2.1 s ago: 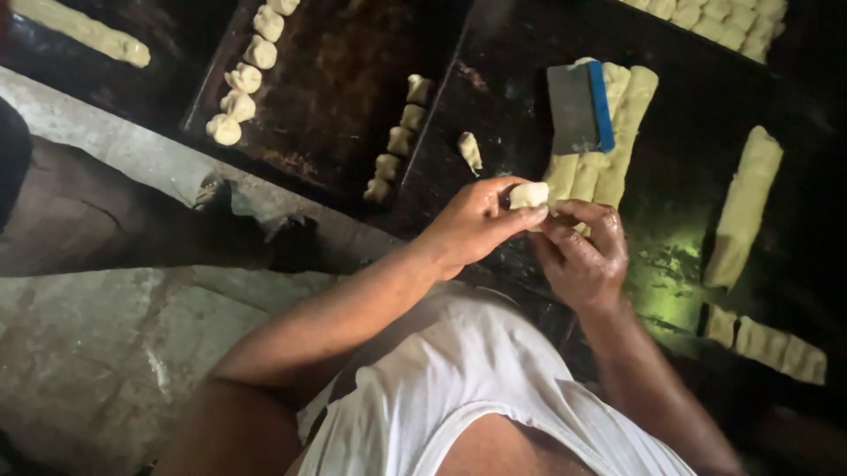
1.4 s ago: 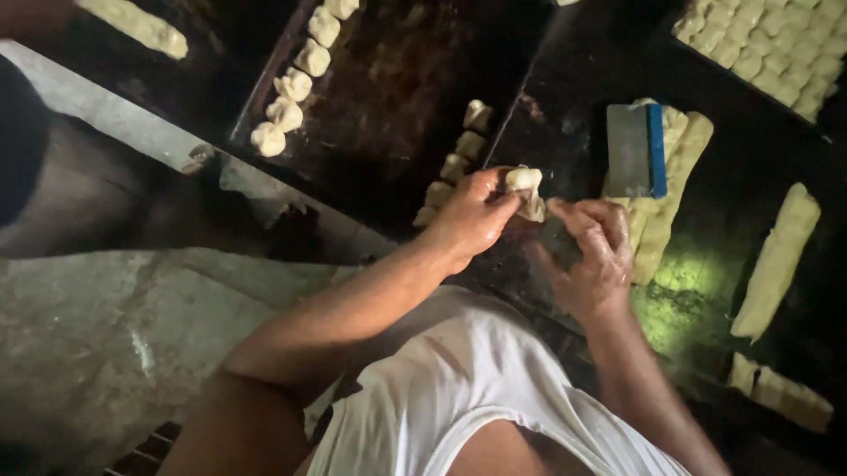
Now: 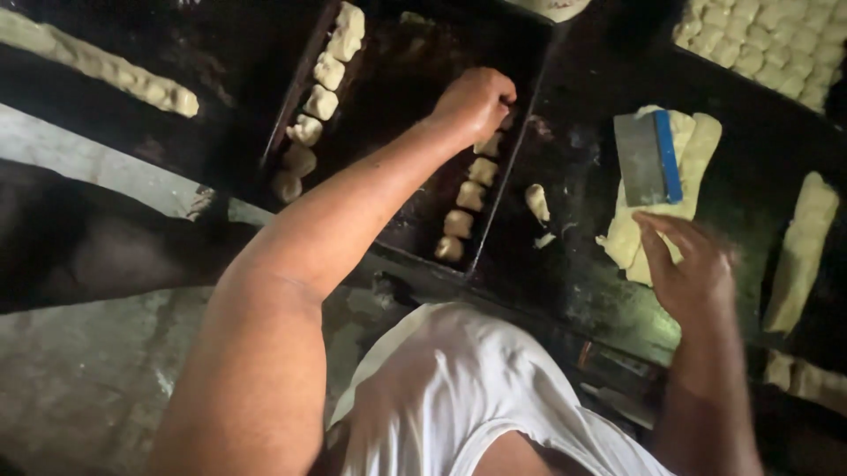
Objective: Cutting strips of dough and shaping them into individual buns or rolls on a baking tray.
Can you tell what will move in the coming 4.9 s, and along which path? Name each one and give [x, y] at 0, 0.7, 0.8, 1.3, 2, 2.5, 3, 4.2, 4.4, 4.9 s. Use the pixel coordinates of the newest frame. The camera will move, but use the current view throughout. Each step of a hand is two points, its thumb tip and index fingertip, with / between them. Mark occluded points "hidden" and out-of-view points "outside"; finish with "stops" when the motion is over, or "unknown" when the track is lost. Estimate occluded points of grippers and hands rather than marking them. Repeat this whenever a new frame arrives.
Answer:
small dough piece: [504, 111] [491, 107] [484, 102] [481, 101] stops
small dough piece: hidden hidden hidden hidden [523, 230] [476, 191] [562, 240] [514, 238] [517, 237] [532, 244]
tapered dough scrap: [537, 202] [537, 202] [537, 202] [537, 202] [537, 202] [519, 216] hidden hidden hidden hidden
left hand: [509, 107]/[512, 98] [485, 94]/[490, 83] [487, 97]/[489, 85] [488, 66]/[489, 51] [519, 233]/[527, 218] [468, 206]/[473, 186] [559, 250]/[564, 228] [509, 244]/[490, 243] [514, 254]/[498, 254] [525, 250]/[542, 228]
right hand: [643, 226]/[643, 213] [755, 330]/[753, 319] [760, 330]/[755, 321] [816, 363]/[816, 348] [570, 227]/[557, 206] [537, 221]/[528, 207] [571, 241]/[582, 228] [635, 287]/[629, 270] [549, 218]/[565, 187] [547, 256]/[554, 247]

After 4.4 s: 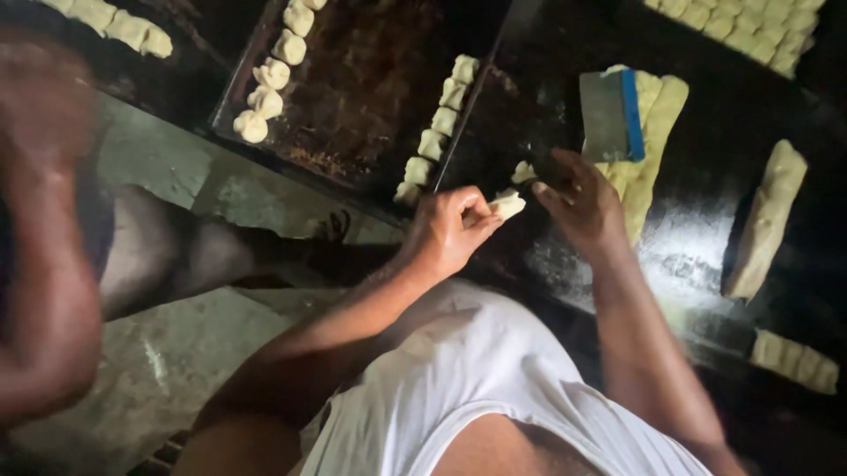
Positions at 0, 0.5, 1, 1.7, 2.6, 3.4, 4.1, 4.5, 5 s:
small dough piece: [506, 205] [521, 213] [505, 196] [477, 38] stops
small dough piece: [817, 372] [817, 372] [817, 372] [817, 372] [846, 382] [612, 251] [557, 229] [497, 201] [526, 209]
left hand: [502, 222]/[486, 222] [514, 219]/[531, 197] [507, 207]/[503, 195] [453, 36]/[451, 17] [523, 33]/outside [587, 239]/[600, 246] [540, 240]/[520, 235] [507, 217]/[483, 209] [522, 230]/[528, 192]
right hand: [539, 189]/[556, 157] [535, 223]/[541, 213] [512, 204]/[507, 169] [527, 14]/outside outside [575, 292]/[613, 254] [571, 227]/[579, 220] [663, 187]/[618, 171] [543, 201]/[551, 193]

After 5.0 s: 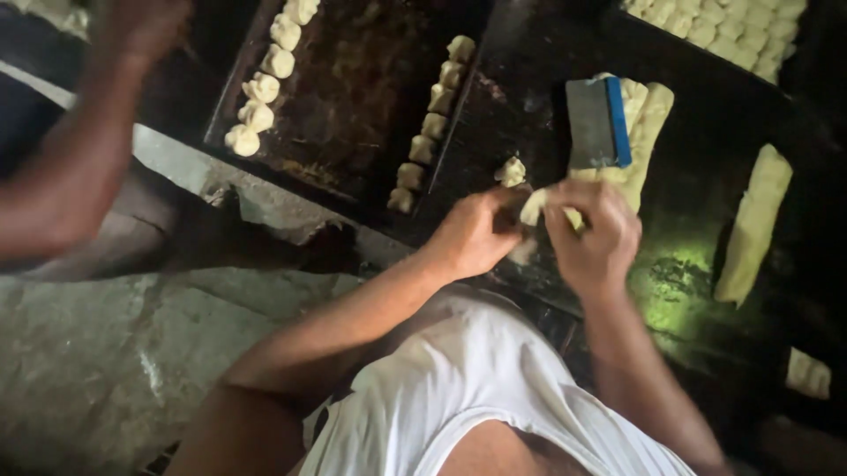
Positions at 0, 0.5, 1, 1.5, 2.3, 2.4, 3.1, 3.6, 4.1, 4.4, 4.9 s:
small dough piece: [535, 209] [495, 202] outside hidden hidden hidden hidden hidden hidden hidden hidden
small dough piece: [809, 374] [809, 374] [809, 374] [809, 374] [791, 376] [790, 378] [612, 276] [613, 246] [552, 220] [551, 223] [533, 227]
left hand: [526, 230]/[533, 192] [509, 206]/[503, 206] [465, 101]/[453, 66] [503, 22]/[505, 10] [593, 128]/[611, 111] [614, 204]/[631, 189] [595, 247]/[609, 261] [597, 260]/[589, 247] [532, 219]/[514, 221] [541, 225]/[528, 196] [533, 228]/[539, 211]
right hand: [547, 202]/[556, 194] [524, 193]/[524, 180] outside [581, 94]/[576, 84] [800, 382]/[808, 378] [780, 393]/[795, 391] [583, 302]/[612, 279] [603, 253]/[599, 237] [605, 262]/[592, 213] [564, 226]/[564, 213] [550, 247]/[557, 247]

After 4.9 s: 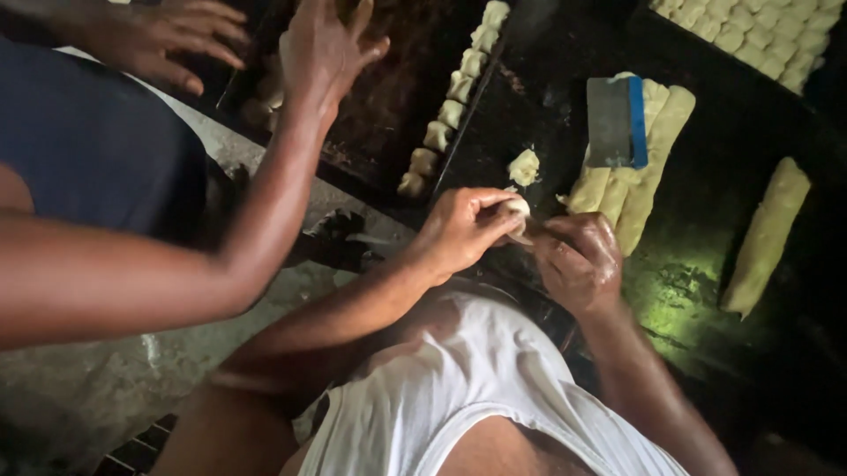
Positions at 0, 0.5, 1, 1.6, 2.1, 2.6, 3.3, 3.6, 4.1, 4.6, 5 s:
small dough piece: [517, 216] [453, 206] [391, 194] [397, 191] [445, 197] stops
long dough strip: [654, 169] [654, 169] [654, 169] [654, 169] [683, 180] outside [833, 371] [835, 363] outside outside outside
left hand: [519, 218]/[526, 202] [435, 203]/[419, 151] [393, 182]/[402, 167] [391, 192]/[402, 188] [588, 232]/[605, 200] [646, 318]/[666, 306] [677, 319]/[678, 306] [659, 310]/[663, 304] [648, 300]/[652, 291] [642, 298]/[640, 277] [598, 255]/[609, 240]
right hand: [536, 238]/[542, 237] [481, 203]/[480, 191] [494, 154]/[479, 152] [687, 197]/[693, 176] [693, 170]/[729, 157] outside [759, 375]/[780, 358] [723, 363]/[745, 348] [673, 332]/[687, 311] [630, 323]/[651, 300] [603, 301]/[615, 278]

